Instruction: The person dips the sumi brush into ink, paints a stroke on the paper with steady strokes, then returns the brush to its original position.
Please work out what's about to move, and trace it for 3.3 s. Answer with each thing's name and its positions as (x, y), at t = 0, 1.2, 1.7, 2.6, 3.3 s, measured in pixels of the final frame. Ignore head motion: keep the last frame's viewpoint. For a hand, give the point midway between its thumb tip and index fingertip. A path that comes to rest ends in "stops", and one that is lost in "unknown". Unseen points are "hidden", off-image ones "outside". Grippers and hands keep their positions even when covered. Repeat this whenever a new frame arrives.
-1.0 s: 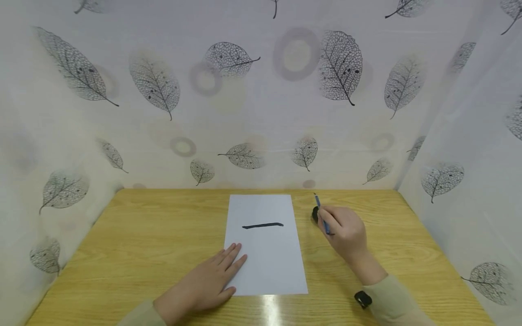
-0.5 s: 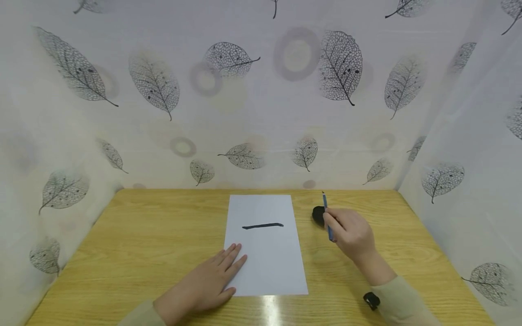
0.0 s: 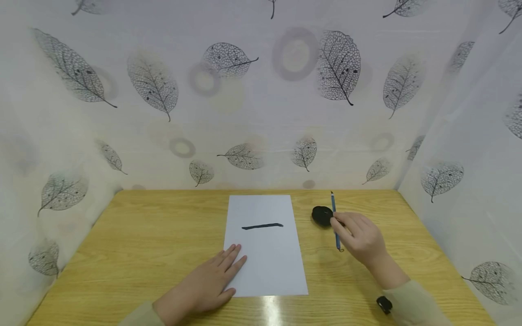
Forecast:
blue-handled sumi brush: (336, 222) (343, 233) (341, 239) (344, 242) hidden
right hand: (335, 220) (341, 232) (339, 241) (343, 248) unknown

